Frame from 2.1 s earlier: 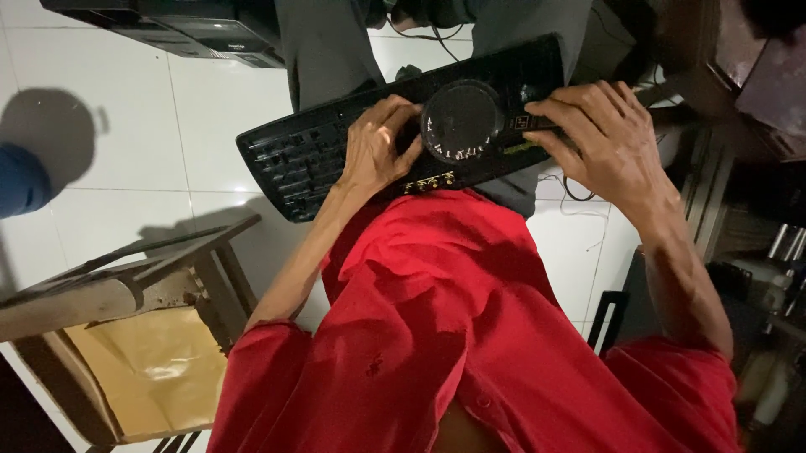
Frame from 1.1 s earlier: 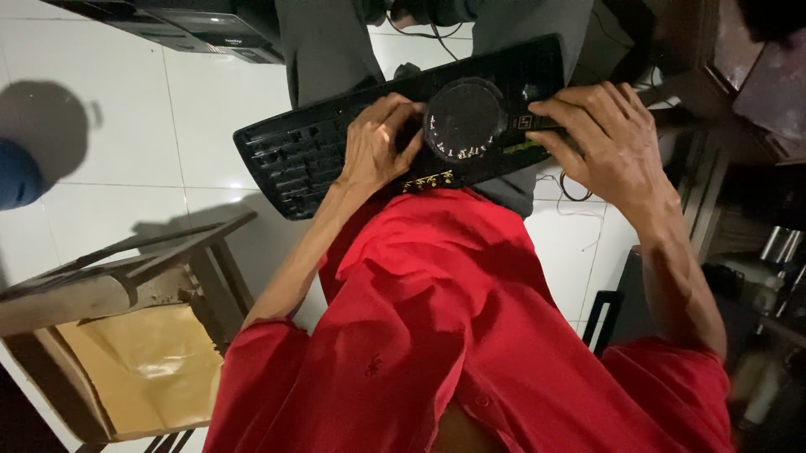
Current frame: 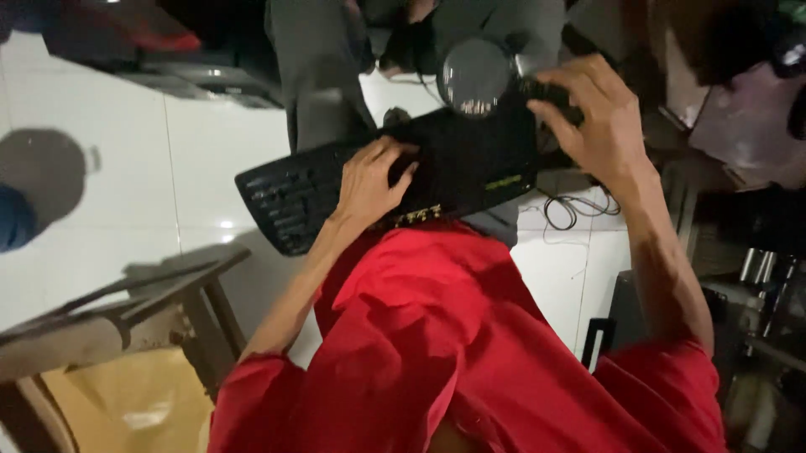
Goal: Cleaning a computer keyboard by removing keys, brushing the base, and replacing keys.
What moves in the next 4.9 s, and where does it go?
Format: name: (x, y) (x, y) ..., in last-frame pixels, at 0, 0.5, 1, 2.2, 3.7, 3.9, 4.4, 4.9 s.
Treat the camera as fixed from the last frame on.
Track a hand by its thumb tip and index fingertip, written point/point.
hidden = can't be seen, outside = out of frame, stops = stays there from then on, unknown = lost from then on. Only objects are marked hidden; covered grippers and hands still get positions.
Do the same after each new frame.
black computer keyboard: (393, 174) (391, 172) (387, 167) (378, 143) (403, 119) (404, 21) (406, 3) (393, 16)
black magnifying glass: (496, 79) outside outside stops
wooden-handled screwdriver: hidden hidden hidden outside (566, 110) (582, 36) (589, 14) outside
left hand: (413, 160)/(414, 152) (420, 124)/(414, 103) (420, 133)/(415, 136) outside (393, 63)/(400, 68) outside outside outside
right hand: (530, 102)/(541, 79) outside outside outside (540, 101)/(559, 133) (561, 24)/(572, 70) outside/(599, 33) outside

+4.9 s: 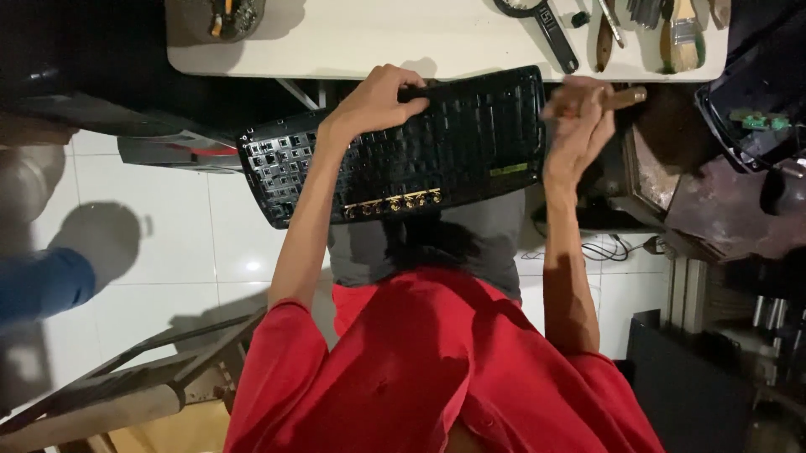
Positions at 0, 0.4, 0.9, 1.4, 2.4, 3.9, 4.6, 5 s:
wooden-handled screwdriver: (607, 102) (505, 99) (500, 100) (492, 102) (483, 99) (485, 100) (490, 98) (491, 98)
left hand: (426, 103)/(426, 87) (429, 99)/(421, 109) (434, 102)/(440, 97) (448, 110)/(441, 82) (443, 107)/(446, 84) (437, 111)/(445, 86) (435, 108)/(445, 93) (441, 116)/(452, 96)
right hand: (595, 93)/(564, 85) (475, 105)/(471, 95) (472, 104)/(478, 96) (467, 107)/(473, 96) (461, 103)/(468, 100) (464, 103)/(471, 105) (468, 104)/(476, 101) (469, 102)/(477, 96)

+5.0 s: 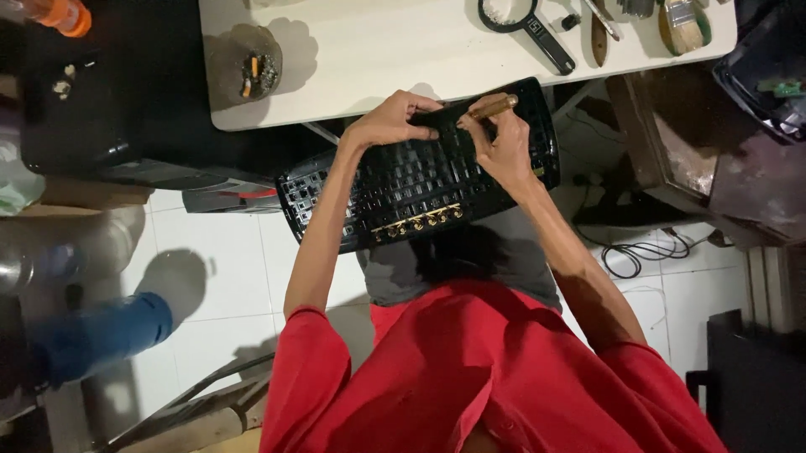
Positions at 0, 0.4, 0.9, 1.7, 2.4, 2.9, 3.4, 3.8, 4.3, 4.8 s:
wooden-handled screwdriver: (489, 109) (490, 110) (482, 120) (484, 109) (467, 123) (479, 105) (475, 108) (467, 117) (459, 123) (470, 119)
left hand: (445, 134)/(454, 113) (446, 134)/(450, 112) (450, 125)/(451, 114) (439, 129)/(445, 115) (446, 129)/(439, 127) (442, 128)/(421, 125) (438, 130)/(428, 130) (448, 129)/(449, 133) (451, 126)/(432, 133) (450, 127)/(441, 133)
right hand: (467, 116)/(472, 109) (470, 116)/(474, 109) (465, 124)/(468, 120) (462, 119)/(468, 115) (453, 128)/(458, 123) (457, 118)/(466, 114) (455, 117)/(464, 121) (450, 126)/(460, 123) (448, 130)/(456, 121) (455, 128)/(463, 122)

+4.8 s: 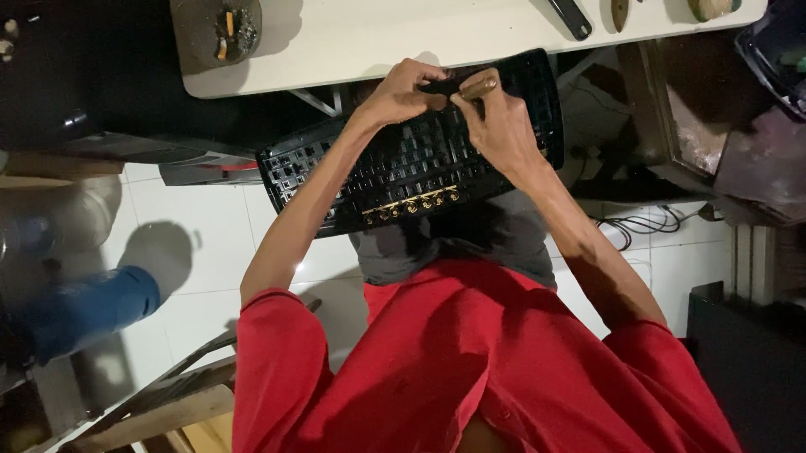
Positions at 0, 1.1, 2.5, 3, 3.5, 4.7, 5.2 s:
black computer keyboard: (412, 145) (411, 146) (406, 147) (404, 147) (409, 151) (416, 155) (419, 160)
wooden-handled screwdriver: (475, 89) (490, 87) (472, 94) (488, 92) (519, 88) (498, 115) (475, 127)
left hand: (452, 98)/(441, 104) (443, 110)/(457, 96) (454, 105)/(459, 100) (452, 104)/(449, 108) (448, 113)/(460, 99) (432, 114)/(441, 124) (433, 109)/(438, 102)
right hand: (458, 99)/(468, 93) (463, 97)/(470, 87) (456, 102)/(463, 98) (465, 100)/(471, 85) (495, 94)/(500, 87) (471, 114)/(473, 106) (455, 123)/(457, 118)

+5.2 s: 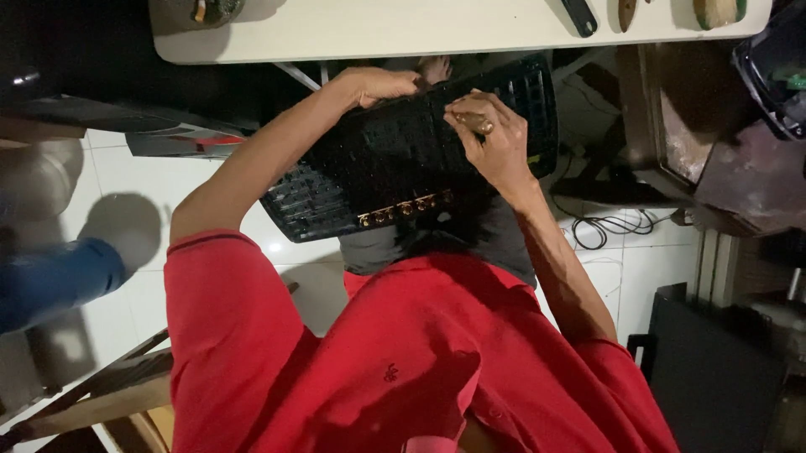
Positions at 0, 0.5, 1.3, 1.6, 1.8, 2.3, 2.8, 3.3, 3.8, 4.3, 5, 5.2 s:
wooden-handled screwdriver: (469, 121) (444, 127) (501, 111) (506, 106) (510, 104) (511, 107) (509, 109) (509, 109) (514, 104) (548, 130) (536, 137) (538, 129)
black keycap: hidden hidden hidden hidden (384, 93) (390, 70) (401, 67) (414, 71) (418, 75) (423, 81) (439, 93) (443, 92)
left hand: (424, 97)/(430, 89) (423, 100)/(429, 107) (419, 85)/(421, 94) (406, 90)/(412, 94) (388, 82)/(398, 85) (383, 66)/(400, 52) (393, 72)/(399, 41) (418, 94)/(420, 45) (406, 76)/(428, 48) (413, 85)/(420, 56) (434, 103)/(441, 69) (435, 100)/(444, 69)
right hand: (448, 116)/(451, 110) (436, 115)/(444, 114) (476, 112)/(478, 104) (483, 103)/(487, 99) (486, 101)/(490, 100) (485, 105)/(488, 106) (484, 108)/(488, 107) (484, 108)/(488, 107) (492, 103)/(495, 101) (494, 109)/(520, 112) (492, 115)/(512, 114) (486, 106)/(508, 106)

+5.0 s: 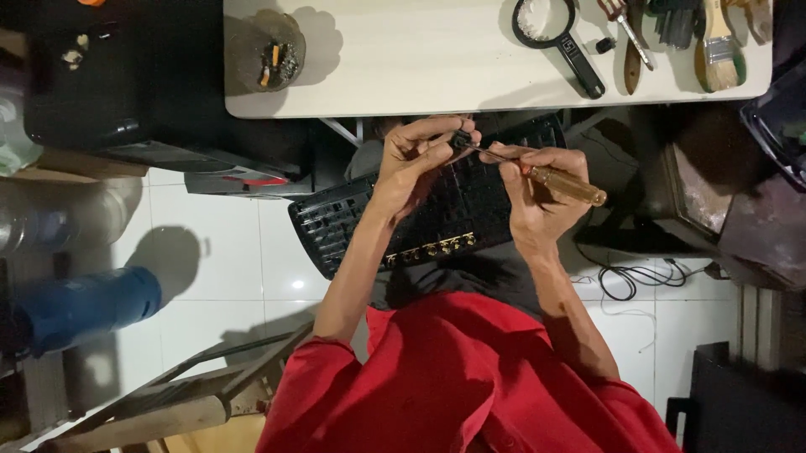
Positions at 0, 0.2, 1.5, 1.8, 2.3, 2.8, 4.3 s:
black keycap: (461, 140) (464, 139) (473, 140) (471, 143) (469, 143) (469, 138) (364, 48)
left hand: (456, 148)/(463, 120) (458, 146)/(465, 120) (468, 145)/(473, 133) (467, 150)/(472, 135) (466, 149)/(469, 133) (467, 145)/(472, 129) (358, 52)/(373, 36)
right hand: (507, 158)/(525, 158) (502, 151)/(521, 151) (504, 150)/(524, 154) (491, 151)/(512, 155) (482, 155)/(499, 162) (500, 153)/(520, 155) (512, 158)/(524, 159)

